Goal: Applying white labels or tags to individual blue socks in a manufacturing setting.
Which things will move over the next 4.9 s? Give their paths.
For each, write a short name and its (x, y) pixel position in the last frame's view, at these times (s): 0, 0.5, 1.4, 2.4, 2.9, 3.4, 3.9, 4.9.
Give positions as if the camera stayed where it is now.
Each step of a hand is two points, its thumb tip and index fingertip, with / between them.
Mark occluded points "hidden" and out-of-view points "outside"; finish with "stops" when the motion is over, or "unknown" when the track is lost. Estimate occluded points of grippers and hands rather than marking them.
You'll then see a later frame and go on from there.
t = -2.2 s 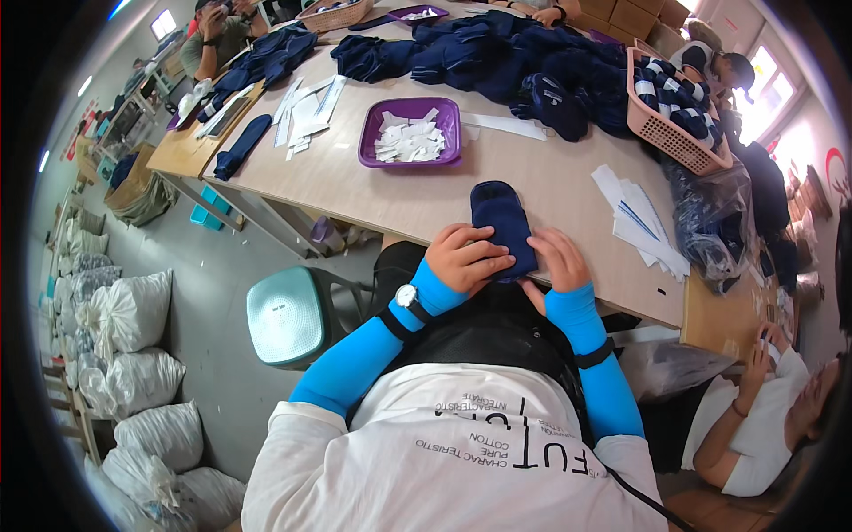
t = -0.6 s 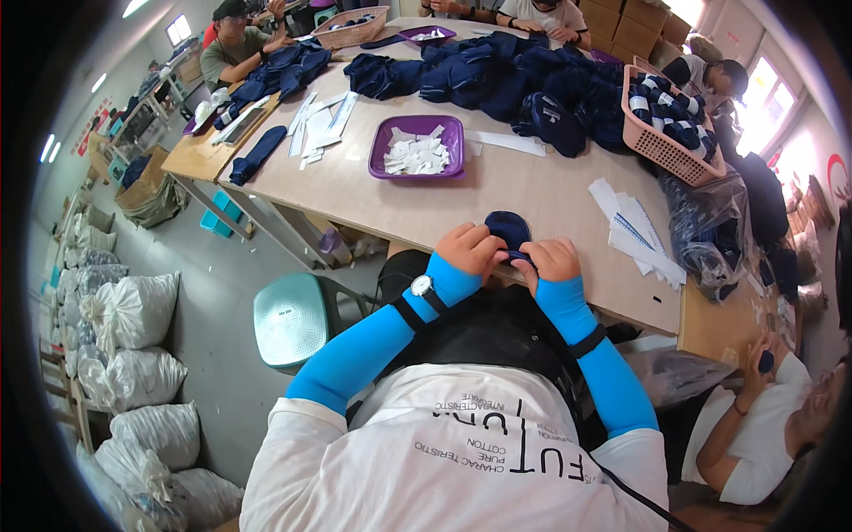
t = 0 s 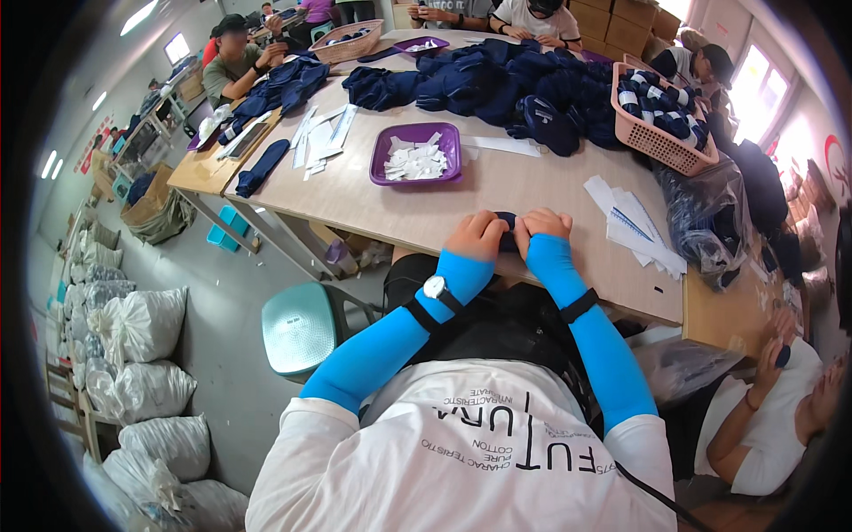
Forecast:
navy blue sock: (506, 230) (507, 229) hidden (507, 227) (529, 242) (537, 253) (543, 262) (565, 247)
left hand: (501, 236)/(500, 226) (505, 235)/(503, 225) (500, 205)/(489, 214) (496, 239)/(499, 215) (526, 260)/(524, 219) (531, 278)/(534, 234) (542, 295)/(555, 255) (563, 270)/(566, 226)
right hand: (516, 221)/(524, 234) (519, 213)/(523, 214) (508, 203)/(514, 215) (515, 194)/(519, 208) (555, 213)/(540, 213) (526, 280)/(547, 250) (539, 291)/(546, 276) (581, 263)/(603, 226)

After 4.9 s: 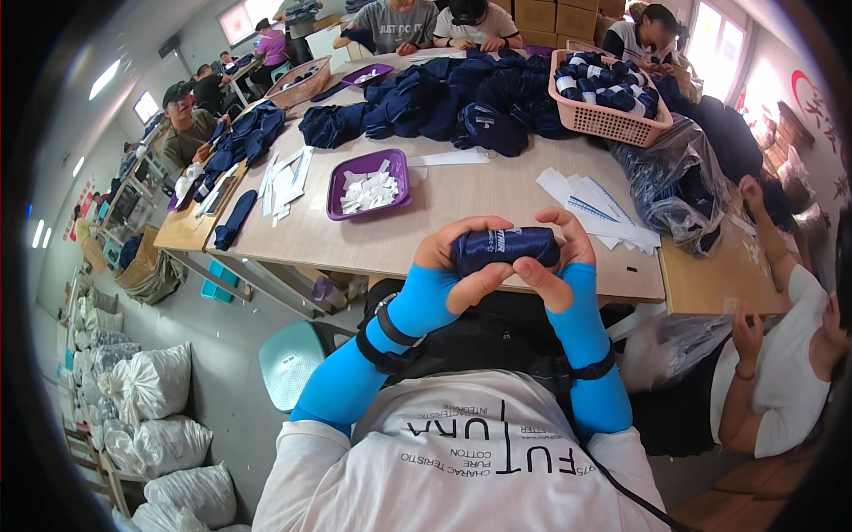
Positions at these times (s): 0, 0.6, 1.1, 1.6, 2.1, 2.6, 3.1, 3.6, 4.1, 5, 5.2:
navy blue sock: (505, 249) (506, 263) (566, 239) (588, 240) (592, 236) (592, 236) (592, 235) (587, 238) (566, 235) (510, 223) (517, 224)
white label with blue pattern: hidden hidden hidden (446, 163) (496, 232) (513, 250) (510, 246) (508, 242) (497, 239) (455, 223) (457, 230)
white backing paper strip: hidden hidden hidden (445, 164) (495, 233) (512, 252) (509, 248) (507, 243) (524, 197) stops
left hand: (504, 272)/(503, 228) (504, 280)/(509, 253) (513, 295)/(517, 251) (486, 202)/(472, 176) (511, 295)/(530, 266) (506, 295)/(523, 279) (509, 291)/(512, 284) (514, 287)/(511, 276) (477, 236)/(480, 234) (449, 225)/(449, 223) (456, 228)/(456, 228)
right hand: (520, 261)/(544, 219) (507, 274)/(497, 242) (568, 247)/(564, 225) (592, 243)/(587, 230) (596, 239)/(589, 227) (598, 238)/(589, 227) (597, 238)/(589, 226) (592, 241)/(586, 229) (564, 240)/(564, 226) (509, 232)/(512, 211) (511, 235)/(514, 217)

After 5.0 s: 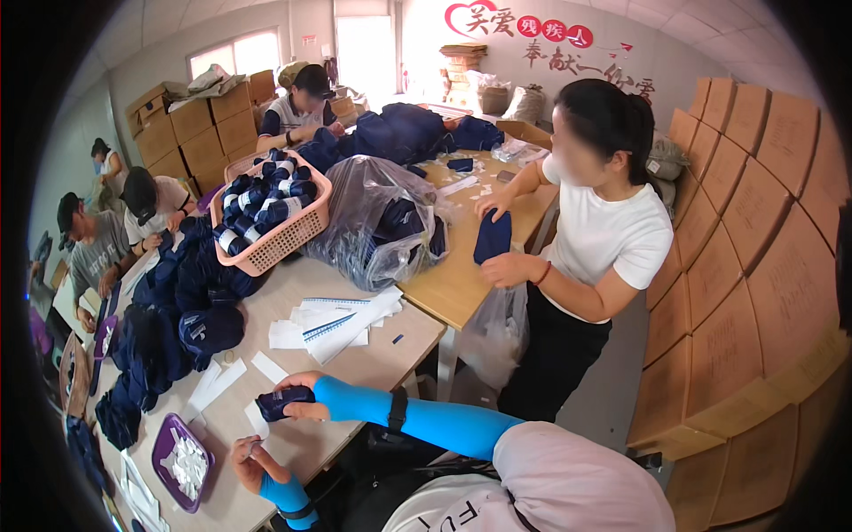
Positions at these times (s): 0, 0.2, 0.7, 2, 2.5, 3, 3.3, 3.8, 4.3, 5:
navy blue sock: (284, 402) (289, 395) (295, 377) (290, 393) (289, 395) stops
white label with blue pattern: (253, 442) (258, 448) (308, 429) (269, 432) stops
left hand: (251, 447)/(249, 446) (256, 447)/(256, 447) (314, 438)/(312, 433) stops
right hand: (289, 411)/(276, 390) (294, 410)/(283, 390) (295, 385)/(287, 368) (292, 404)/(281, 381) (292, 406)/(280, 386) (292, 407)/(280, 386) (293, 408)/(280, 386) stops

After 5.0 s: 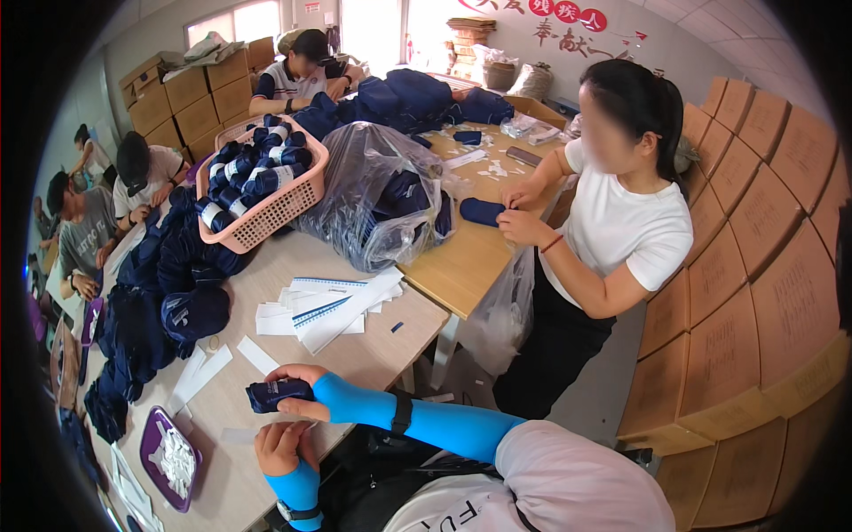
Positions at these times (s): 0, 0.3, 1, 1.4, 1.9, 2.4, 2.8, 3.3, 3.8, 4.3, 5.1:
navy blue sock: (278, 394) (281, 391) (298, 386) (263, 366) (213, 315) (214, 324) (216, 334) (212, 335) (215, 329) (225, 296) (230, 372)
white label with blue pattern: (254, 435) (255, 432) (265, 440) (269, 434) (210, 332) (221, 340) (222, 344) (220, 349) (224, 340) (227, 333) (197, 327)
left hand: (303, 437)/(303, 427) (305, 434)/(305, 425) (316, 437)/(312, 424) (278, 433)/(271, 429) (212, 331)/(218, 350) (222, 335)/(232, 352) (221, 340)/(230, 340) (223, 346)/(230, 344) (235, 344)/(240, 339) (235, 341)/(204, 347) (215, 340)/(235, 351)
right hand: (285, 409)/(268, 380) (287, 407)/(270, 378) (304, 399)/(289, 374) (267, 381)/(254, 347) (223, 334)/(204, 301) (231, 342)/(201, 303) (232, 349)/(201, 317) (218, 349)/(200, 319) (215, 328)/(209, 318) (221, 296)/(218, 282) (230, 379)/(223, 356)

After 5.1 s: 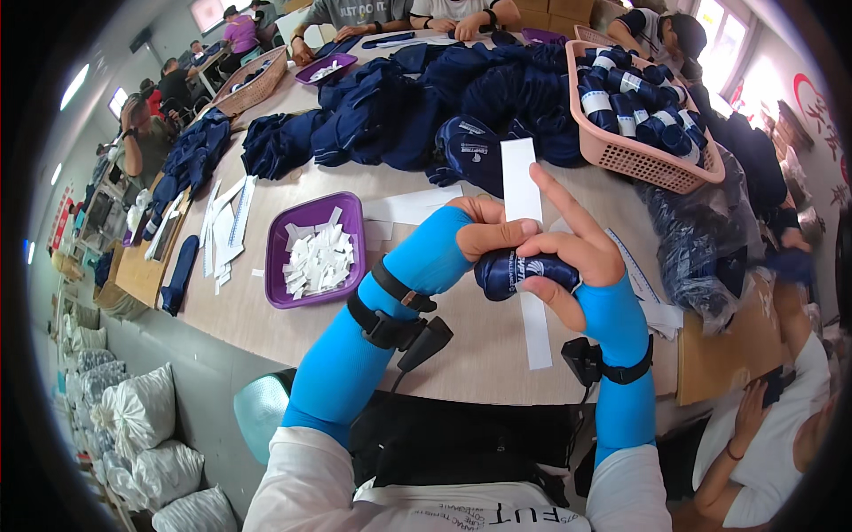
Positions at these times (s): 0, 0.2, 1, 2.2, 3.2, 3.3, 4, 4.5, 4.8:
navy blue sock: (524, 274) (547, 257) (539, 234) (546, 238) (546, 238) (545, 237) (536, 244) (541, 248) (542, 250)
white label with blue pattern: (522, 193) (529, 178) (527, 253) (545, 260) (545, 247) (543, 246) (535, 244) (542, 247) (542, 249)
left hand: (526, 221)/(529, 249) (537, 231)/(546, 240) (537, 244)/(536, 214) (541, 256)/(553, 229) (533, 254)/(543, 227) (533, 254)/(545, 226) (513, 262)/(540, 231) (523, 265)/(542, 236) (526, 260)/(543, 235)
right hand: (519, 280)/(529, 251) (537, 259)/(547, 230) (536, 246)/(560, 199) (537, 241)/(552, 209) (537, 255)/(561, 201) (536, 255)/(560, 201) (521, 275)/(550, 214) (527, 276)/(557, 217) (526, 274)/(556, 221)

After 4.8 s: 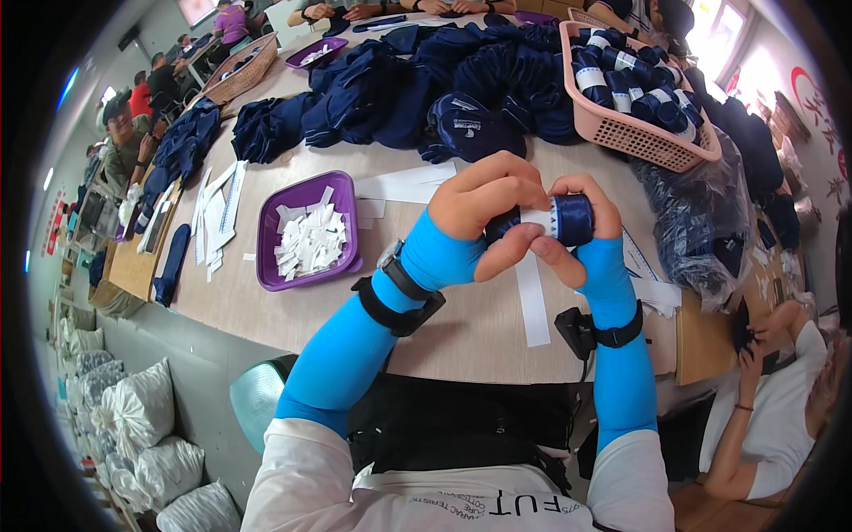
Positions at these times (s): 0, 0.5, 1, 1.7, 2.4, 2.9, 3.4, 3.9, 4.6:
navy blue sock: (541, 222) (557, 226) (560, 224) (538, 215) (534, 217) (533, 216) (541, 213) (563, 198) (540, 184)
white label with blue pattern: (541, 221) (554, 223) (557, 220) (537, 215) (526, 219) (525, 219) (531, 215) (555, 195) (546, 187)
left hand: (524, 232)/(541, 206) (532, 234)/(550, 218) (534, 231)/(557, 217) (520, 200)/(535, 193) (518, 210)/(528, 198) (521, 208)/(528, 197) (517, 209)/(529, 199) (528, 202)/(535, 199) (272, 183)/(293, 160)
right hand: (524, 246)/(554, 194) (531, 252)/(556, 197) (532, 243)/(562, 198) (517, 235)/(545, 196) (510, 237)/(538, 194) (510, 234)/(539, 193) (515, 230)/(544, 190) (548, 194)/(562, 178) (555, 207)/(561, 173)

